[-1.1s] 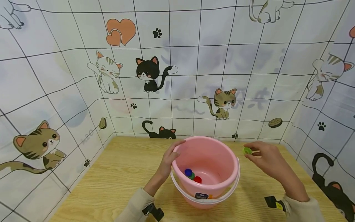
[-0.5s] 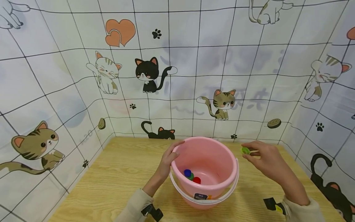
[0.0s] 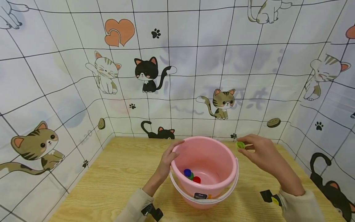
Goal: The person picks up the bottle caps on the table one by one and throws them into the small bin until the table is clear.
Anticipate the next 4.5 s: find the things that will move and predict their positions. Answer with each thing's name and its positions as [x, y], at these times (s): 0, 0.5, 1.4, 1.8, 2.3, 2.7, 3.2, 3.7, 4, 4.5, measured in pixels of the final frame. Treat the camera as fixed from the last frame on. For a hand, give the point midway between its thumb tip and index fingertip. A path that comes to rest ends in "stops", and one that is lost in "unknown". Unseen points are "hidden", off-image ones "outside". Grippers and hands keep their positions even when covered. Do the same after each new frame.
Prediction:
light green bottle cap: [241, 145] [230, 139] [213, 132] [209, 131] [207, 131] [206, 132] [206, 134] [205, 134] [206, 178] hidden
right hand: [240, 146] [230, 141] [213, 133] [209, 133] [207, 132] [206, 134] [205, 136] [205, 136] [206, 136] [218, 135]

